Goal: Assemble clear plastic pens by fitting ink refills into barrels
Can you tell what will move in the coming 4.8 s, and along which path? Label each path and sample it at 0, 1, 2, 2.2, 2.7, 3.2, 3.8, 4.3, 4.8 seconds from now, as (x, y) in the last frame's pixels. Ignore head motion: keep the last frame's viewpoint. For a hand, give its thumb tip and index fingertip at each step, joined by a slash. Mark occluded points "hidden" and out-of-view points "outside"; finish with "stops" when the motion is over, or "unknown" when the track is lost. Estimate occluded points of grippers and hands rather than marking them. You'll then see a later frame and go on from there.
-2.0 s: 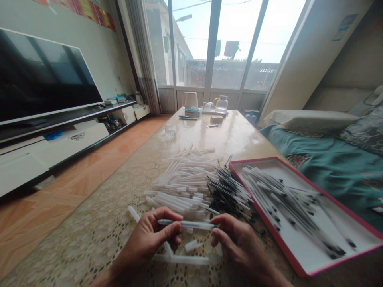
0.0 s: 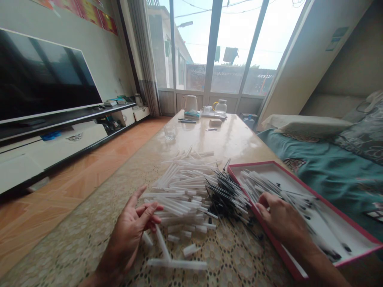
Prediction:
clear plastic pen: hidden hidden (197, 258) (197, 258) (225, 215) (204, 231) (189, 228) stops
left hand: (163, 203)/(146, 187) (165, 207)/(162, 198) (188, 258)/(189, 259) (186, 260)/(178, 272) (173, 230)/(173, 238) (178, 233)/(183, 216) (182, 228)/(179, 226) (180, 230)/(177, 228) (180, 229)/(176, 228)
right hand: (260, 203)/(262, 208) (271, 202)/(276, 209) (205, 261)/(219, 277) (201, 261)/(215, 270) (232, 221)/(238, 233) (211, 237)/(212, 248) (217, 225)/(222, 250) (215, 227)/(218, 246) (215, 225)/(218, 247)

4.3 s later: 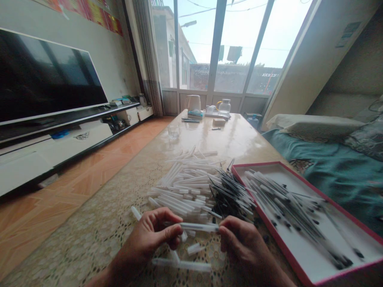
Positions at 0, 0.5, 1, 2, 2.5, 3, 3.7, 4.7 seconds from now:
clear plastic pen: (193, 226) (192, 226) (192, 225) (191, 225) (189, 221) (191, 225) (192, 225) (176, 202)
left hand: (184, 228)/(181, 226) (185, 228)/(180, 226) (185, 228)/(180, 225) (185, 226)/(180, 224) (183, 223)/(179, 222) (184, 224)/(179, 224) (185, 226)/(181, 224) (171, 217)/(174, 212)
right hand: (219, 226)/(223, 245) (219, 224)/(222, 246) (216, 229)/(215, 233) (217, 229)/(216, 233) (223, 217)/(223, 217) (218, 226)/(219, 235) (215, 226)/(216, 239) (268, 203)/(270, 205)

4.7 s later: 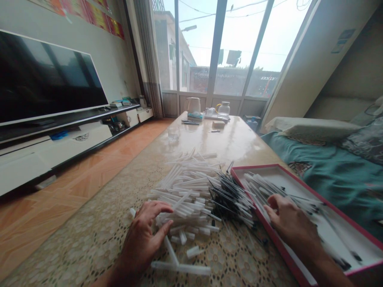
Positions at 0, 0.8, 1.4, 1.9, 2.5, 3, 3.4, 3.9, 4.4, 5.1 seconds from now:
clear plastic pen: hidden hidden (198, 234) (198, 257) (237, 218) (201, 234) (189, 231) (186, 230) stops
left hand: (171, 220)/(174, 214) (169, 217)/(173, 213) (183, 237)/(189, 233) (191, 256)/(190, 253) (172, 221)/(163, 252) (192, 239)/(190, 222) (190, 233)/(184, 232) (186, 230)/(181, 230) stops
right hand: (267, 205)/(269, 207) (267, 204)/(267, 207) (220, 234)/(214, 241) (209, 261)/(212, 268) (232, 225)/(241, 237) (211, 240)/(211, 254) (221, 226)/(225, 253) (213, 235)/(214, 241) (217, 230)/(218, 257) (215, 232)/(216, 248)

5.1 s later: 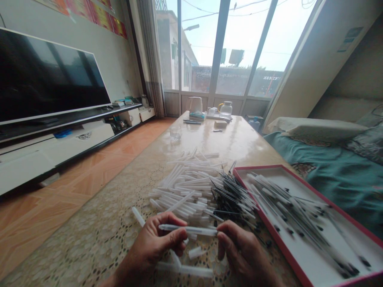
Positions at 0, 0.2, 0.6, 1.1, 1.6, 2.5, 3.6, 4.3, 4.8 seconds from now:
clear plastic pen: (189, 230) (189, 230) (186, 225) (187, 227) (179, 219) hidden hidden hidden hidden
clear plastic pen: hidden hidden hidden hidden hidden hidden (202, 248) (220, 243) (214, 228)
black ink refill: hidden hidden hidden (215, 230) (233, 203) hidden hidden hidden hidden
left hand: (189, 230)/(184, 229) (189, 229)/(184, 229) (187, 224)/(181, 225) (189, 227)/(183, 226) (176, 223)/(178, 220) (178, 226)/(184, 230) (189, 246)/(195, 244) (181, 237)/(174, 260) (184, 232)/(190, 215)
right hand: (218, 233)/(218, 249) (216, 233)/(213, 241) (226, 219)/(226, 221) (219, 235)/(214, 233) (249, 207)/(246, 206) (262, 210)/(267, 217) (221, 257)/(217, 263) (226, 246)/(234, 255) (220, 235)/(216, 244)

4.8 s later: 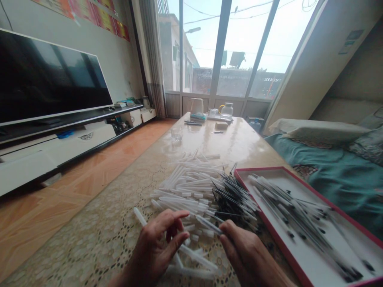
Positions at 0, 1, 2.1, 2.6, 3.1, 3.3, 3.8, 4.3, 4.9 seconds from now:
clear plastic pen: (215, 229) (192, 231) (191, 229) (191, 230) (191, 230) (191, 230) (189, 228) (178, 213) hidden
black ink refill: hidden hidden hidden hidden hidden hidden (207, 229) (224, 210) hidden
left hand: (186, 232)/(191, 216) (193, 232)/(187, 231) (192, 230)/(186, 230) (191, 231)/(185, 230) (191, 230)/(186, 230) (190, 230)/(185, 229) (190, 227)/(184, 227) (178, 215)/(175, 213) (178, 225)/(181, 219)
right hand: (222, 236)/(218, 245) (221, 233)/(222, 243) (219, 234)/(217, 238) (222, 231)/(222, 253) (218, 233)/(216, 237) (221, 230)/(224, 254) (228, 228)/(224, 225) (248, 211)/(245, 218) (269, 217)/(274, 221)

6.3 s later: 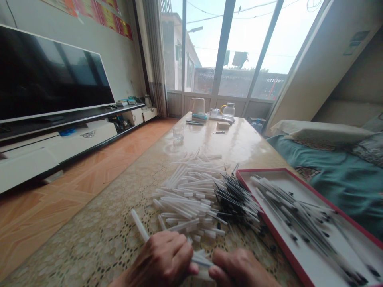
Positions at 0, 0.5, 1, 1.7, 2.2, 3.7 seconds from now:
clear plastic pen: (203, 261) (231, 221) (216, 229) (195, 231) stops
left hand: (201, 269)/(186, 273) (174, 212)/(172, 223) (173, 216)/(178, 202) (194, 232)/(191, 231) stops
right hand: (208, 269)/(221, 283) (240, 230)/(245, 243) (223, 240)/(219, 246) (225, 229)/(227, 256) (220, 237)/(219, 245) (222, 233)/(223, 254)

